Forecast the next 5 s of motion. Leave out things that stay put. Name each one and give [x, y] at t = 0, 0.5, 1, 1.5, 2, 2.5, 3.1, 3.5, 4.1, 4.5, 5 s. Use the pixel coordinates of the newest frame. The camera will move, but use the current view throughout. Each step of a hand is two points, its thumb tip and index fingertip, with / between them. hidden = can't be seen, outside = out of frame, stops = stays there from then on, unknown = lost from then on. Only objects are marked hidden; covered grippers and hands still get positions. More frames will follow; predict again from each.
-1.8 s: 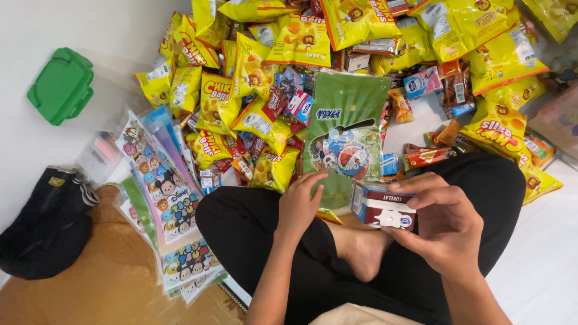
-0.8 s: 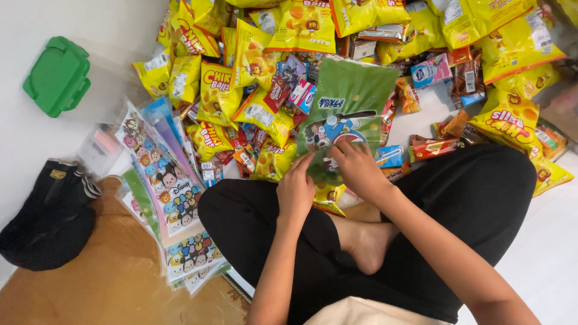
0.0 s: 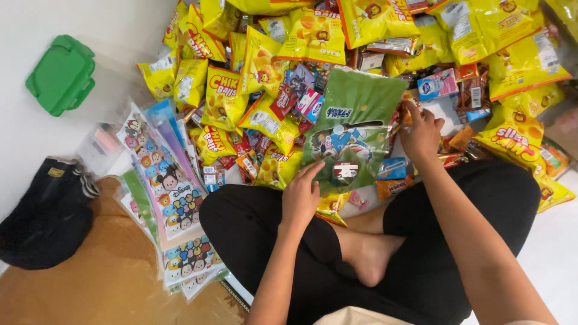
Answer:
green Doraemon gift bag: [350, 128] [347, 145] [344, 160] [346, 125] [350, 125] [353, 128] [357, 131] [354, 142] [357, 127] [358, 126] [355, 130]
small orange snack bar: [409, 104] [413, 124] [337, 211] [331, 168] [326, 177] [328, 172] [340, 165] [337, 169] stops
red-orange chocolate wafer bar: hidden hidden hidden hidden hidden hidden hidden [478, 105] [429, 167] [425, 173] [421, 205]
left hand: [315, 184]/[325, 162] [317, 191]/[322, 162] [325, 194]/[320, 163] [322, 193]/[320, 159] [320, 190]/[319, 158] [322, 187]/[322, 160] [324, 180]/[324, 162] [322, 183]/[322, 163] stops
right hand: [406, 128]/[409, 104] [429, 135]/[433, 133] [360, 189]/[350, 189] [342, 147]/[338, 148] [335, 164]/[323, 171] [415, 119]/[418, 106] [398, 112]/[407, 108] [487, 129]/[503, 133] [465, 190]/[473, 208] [464, 199]/[469, 214] [470, 238]/[474, 242]

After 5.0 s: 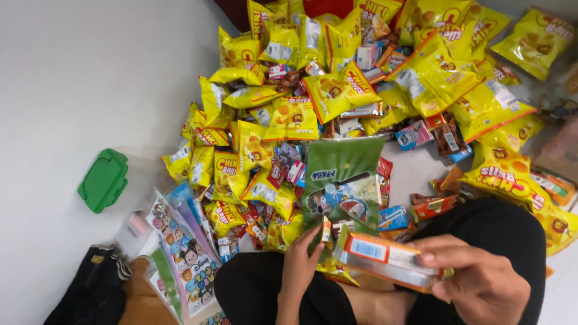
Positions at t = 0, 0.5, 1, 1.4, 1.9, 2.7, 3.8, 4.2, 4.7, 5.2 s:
red-orange chocolate wafer bar: [390, 262] [395, 266] [398, 252] [355, 235] [329, 226] [327, 232] stops
yellow Chiki Balls bag: [341, 92] [341, 92] [341, 92] [341, 92] [341, 92] [341, 92] [341, 92] [341, 92] [353, 67] [355, 66]
yellow Chiki Balls bag: [390, 108] [390, 108] [390, 108] [390, 108] [390, 108] [390, 108] [408, 69] [413, 83] [419, 85] [419, 85]
right hand: [438, 292]/[445, 296] [458, 297]/[452, 293] [436, 256]/[447, 241] [369, 239]/[387, 234] [324, 236]/[331, 228] [399, 180]/[398, 169] [410, 117]/[391, 90] [395, 128]/[394, 128] [375, 115]/[355, 89] [376, 114]/[359, 83]

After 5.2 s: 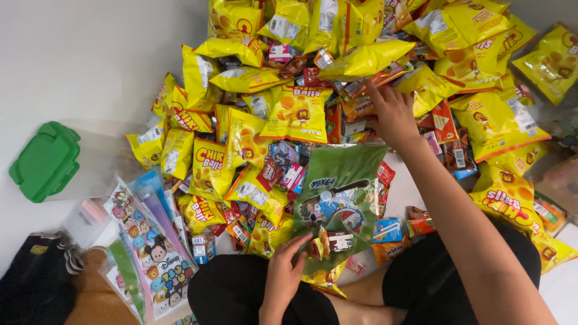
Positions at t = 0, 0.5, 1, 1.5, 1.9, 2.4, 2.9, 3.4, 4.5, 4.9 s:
green Doraemon gift bag: [340, 202] [337, 202] [337, 188] [336, 203] [336, 199] [334, 204] [334, 199] [327, 194] [329, 207] [326, 206]
orange snack packet with teal stripe: [361, 107] [368, 114] [340, 214] [395, 139] [380, 124] hidden hidden hidden hidden hidden
red Good Time cookie packet: hidden hidden hidden hidden hidden hidden [388, 124] [314, 259] stops
yellow Chiki Balls bag: [366, 60] [364, 82] [364, 84] [364, 84] [364, 84] [364, 76] [364, 85] [368, 105] stops
left hand: [305, 253]/[312, 232] [305, 254]/[312, 233] [302, 255]/[310, 234] [304, 257]/[311, 236] [306, 255]/[312, 234] [305, 256]/[313, 235] [305, 256]/[312, 237] [302, 259]/[310, 236] [297, 259]/[307, 245] [297, 258]/[307, 244]
right hand: [380, 117]/[368, 81] [375, 121]/[379, 116] [363, 211]/[369, 217] [405, 161]/[405, 162] [383, 131]/[379, 125] [373, 115]/[371, 87] [386, 120]/[392, 125] [318, 243]/[329, 246] [360, 265]/[364, 256] [365, 266]/[367, 259]

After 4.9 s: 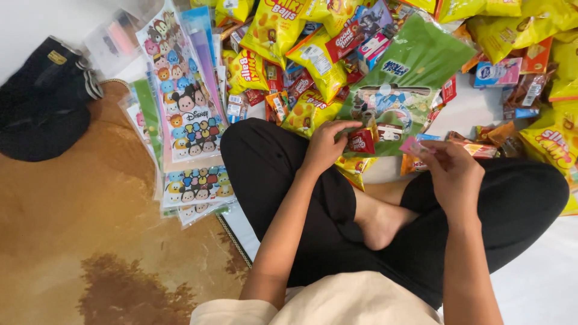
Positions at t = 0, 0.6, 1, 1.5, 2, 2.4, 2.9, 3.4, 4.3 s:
red Good Time cookie packet: [360, 140] [366, 133] [371, 129] [365, 134] [364, 135] [365, 135] [366, 134] stops
right hand: [419, 152]/[424, 145] [355, 137]/[347, 134] [349, 145]/[349, 144] [461, 141]/[461, 121] [461, 127]/[471, 109] [466, 107]/[473, 74] [462, 90]/[473, 84] [400, 131]/[411, 129] [407, 151]/[413, 147]

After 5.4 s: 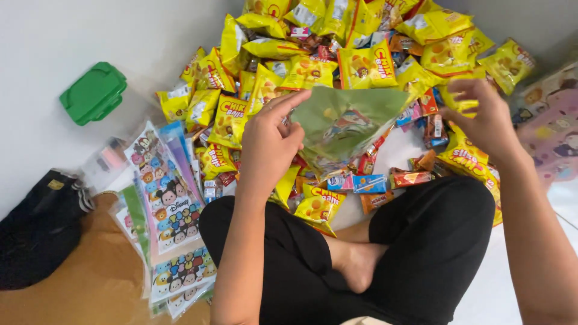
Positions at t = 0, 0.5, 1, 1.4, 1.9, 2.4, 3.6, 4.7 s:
green Doraemon gift bag: [345, 126] [352, 124] [345, 129] [341, 137] [353, 123] [365, 180] outside hidden
yellow Chiki Balls bag: [465, 153] [459, 145] [490, 51] [359, 110] [360, 126] [347, 159] hidden hidden
left hand: [292, 127]/[311, 94] [307, 125]/[317, 93] [304, 125]/[319, 93] [300, 124]/[318, 93] [301, 119]/[316, 90] [321, 178]/[334, 151] unknown
right hand: [440, 118]/[453, 93] [450, 154]/[467, 137] [522, 29]/[515, 17] [380, 101]/[363, 73] [449, 89]/[453, 60] [377, 172]/[371, 158] outside unknown

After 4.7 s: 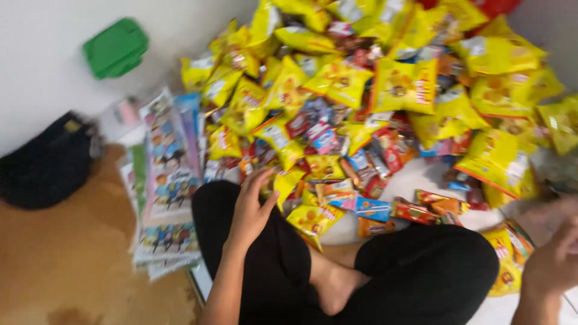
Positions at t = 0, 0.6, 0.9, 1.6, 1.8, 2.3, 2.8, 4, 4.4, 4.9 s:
Disney Tsum Tsum gift bag: [169, 153] [170, 134] [174, 135] [180, 80] [272, 116] [326, 215] [334, 199] [336, 187] [336, 184] [343, 187]
left hand: [278, 190]/[272, 168] [209, 126]/[193, 118] [201, 124]/[194, 116] [220, 112]/[217, 104] [288, 171]/[294, 166] [292, 205]/[293, 211] [298, 219]/[309, 213] [302, 223]/[298, 200] [302, 222]/[301, 217] [299, 215]/[312, 200]

